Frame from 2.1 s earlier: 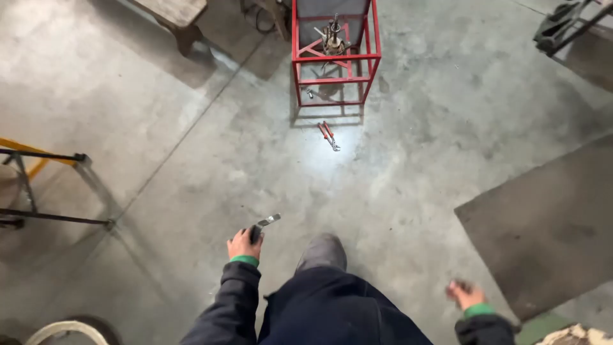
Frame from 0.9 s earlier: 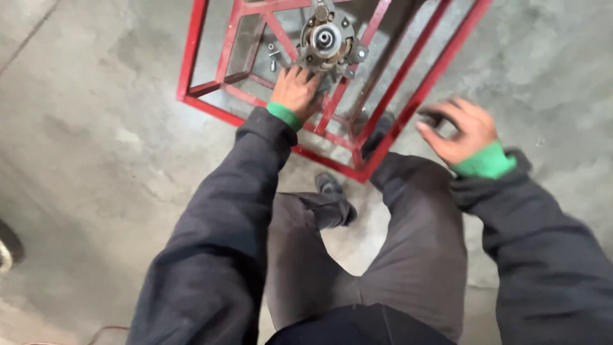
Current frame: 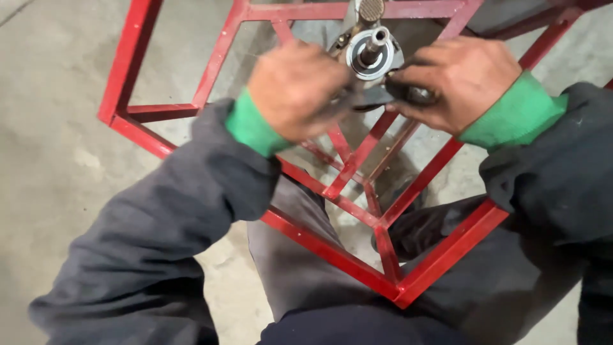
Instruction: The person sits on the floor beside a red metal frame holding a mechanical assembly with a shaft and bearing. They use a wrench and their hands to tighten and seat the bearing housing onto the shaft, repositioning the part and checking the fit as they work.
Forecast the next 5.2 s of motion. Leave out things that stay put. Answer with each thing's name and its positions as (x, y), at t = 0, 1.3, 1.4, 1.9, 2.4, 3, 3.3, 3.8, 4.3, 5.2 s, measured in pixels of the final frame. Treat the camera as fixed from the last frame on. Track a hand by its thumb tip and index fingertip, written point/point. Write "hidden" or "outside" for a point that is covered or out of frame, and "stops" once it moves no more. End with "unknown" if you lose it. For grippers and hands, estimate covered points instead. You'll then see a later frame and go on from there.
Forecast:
gray metal wrench-like tool: (369, 97) (357, 83) stops
left hand: (348, 97)/(344, 81) (331, 100)/(314, 80) (330, 98)/(315, 78) (329, 95)/(319, 70) (332, 97)/(317, 73) (335, 92)/(323, 70) (345, 93)/(328, 67) (343, 95)/(330, 69) (338, 97)/(328, 72) (347, 99)/(339, 64)
right hand: (397, 111)/(398, 76) (385, 98)/(397, 59) (386, 98)/(396, 60) (379, 96)/(391, 60) (379, 93)/(388, 57) (380, 89)/(392, 52) (382, 88)/(392, 50) (379, 90)/(389, 54) (376, 87)/(386, 55) (382, 88)/(390, 57)

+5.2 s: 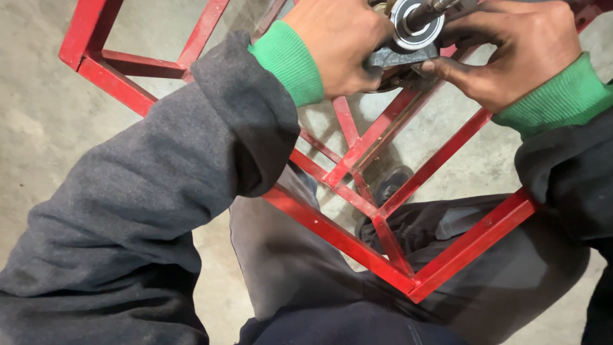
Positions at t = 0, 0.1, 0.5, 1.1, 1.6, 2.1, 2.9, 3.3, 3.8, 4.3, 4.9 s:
gray metal wrench-like tool: (402, 58) (404, 57) (404, 56) (406, 59) (403, 56) (415, 53) (401, 55) stops
left hand: (391, 76)/(388, 34) (393, 78)/(389, 33) (388, 77)/(391, 35) (379, 72)/(378, 44) (381, 70)/(377, 41) unknown
right hand: (433, 67)/(450, 31) (433, 66)/(451, 30) (432, 64)/(450, 30) (435, 70)/(452, 25) (432, 70)/(447, 25) (430, 69)/(443, 38) (424, 67)/(434, 23) (435, 67)/(445, 30) (436, 71)/(453, 50) stops

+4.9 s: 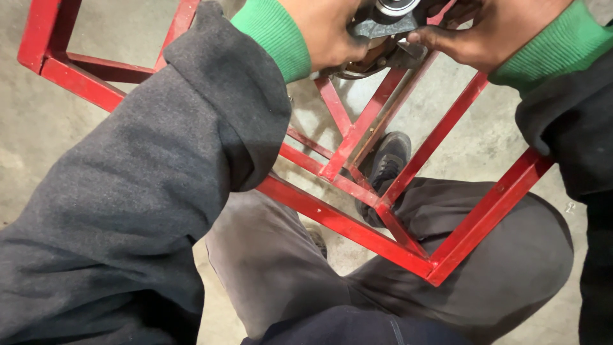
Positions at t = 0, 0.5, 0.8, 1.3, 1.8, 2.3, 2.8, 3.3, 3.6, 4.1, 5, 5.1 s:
left hand: (380, 47)/(380, 5) (383, 50)/(386, 11) (381, 48)/(386, 5) (381, 48)/(386, 1) (383, 49)/(387, 8) (390, 51)/outside (381, 42)/(380, 7) (385, 42)/outside (382, 48)/outside (384, 38)/(379, 1) (373, 42)/outside (371, 43)/outside
right hand: (421, 41)/(436, 14) (415, 47)/(430, 10) (415, 48)/(433, 12) (414, 48)/(431, 17) (415, 49)/(434, 11) (418, 47)/(434, 9) (416, 46)/(442, 10) (418, 42)/(443, 5) (419, 43)/(441, 5) (422, 44)/(442, 2) outside outside

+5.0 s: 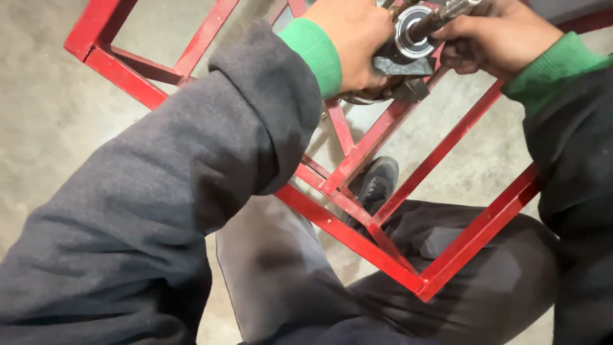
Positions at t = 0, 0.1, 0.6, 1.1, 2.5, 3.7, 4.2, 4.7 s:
left hand: (390, 77)/(389, 40) (388, 77)/(388, 41) (392, 77)/(372, 48) (385, 77)/(388, 46) (396, 79)/(388, 47) (386, 78)/(380, 48) stops
right hand: (443, 26)/(435, 30) (439, 32)/(431, 34) (435, 37)/(433, 36) (436, 37)/(422, 30) (481, 41)/(487, 28) (496, 27)/(490, 19) (501, 27)/(493, 18) (500, 25)/(494, 10)

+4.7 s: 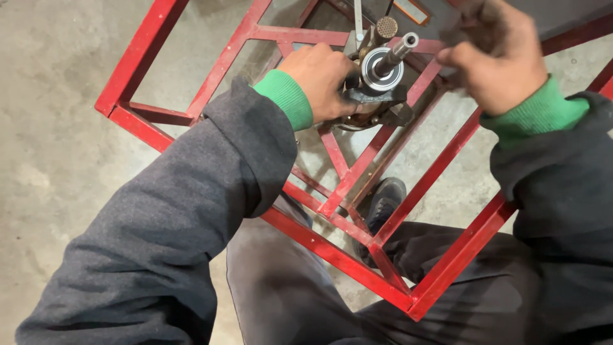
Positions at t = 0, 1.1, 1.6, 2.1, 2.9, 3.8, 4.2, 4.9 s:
left hand: (360, 108)/(352, 82) (365, 107)/(350, 84) (362, 107)/(348, 83) (358, 106)/(351, 81) (357, 113)/(347, 92) (361, 113)/(349, 93) (355, 112)/(347, 93) (357, 116)/(343, 96)
right hand: (451, 56)/(446, 44) (454, 64)/(444, 45) (450, 67)/(438, 58) (418, 91)/(420, 61) (405, 116)/(408, 81) (410, 111)/(409, 79) (408, 114)/(409, 82) (405, 117)/(408, 85)

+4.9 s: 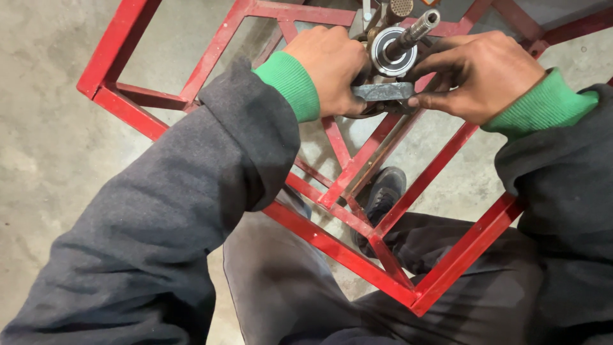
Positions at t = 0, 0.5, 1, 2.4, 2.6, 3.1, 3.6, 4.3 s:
left hand: (365, 104)/(351, 81) (363, 105)/(354, 81) (365, 105)/(353, 82) (358, 106)/(364, 84) (356, 105)/(369, 79) (356, 104)/(368, 78) (360, 102)/(361, 79) (360, 99)/(345, 75)
right hand: (416, 106)/(420, 72) (419, 102)/(421, 70) (420, 103)/(420, 70) (422, 105)/(433, 98) (414, 103)/(420, 101) (414, 104)/(423, 101) (451, 96)/(447, 95) (431, 102)/(427, 107)

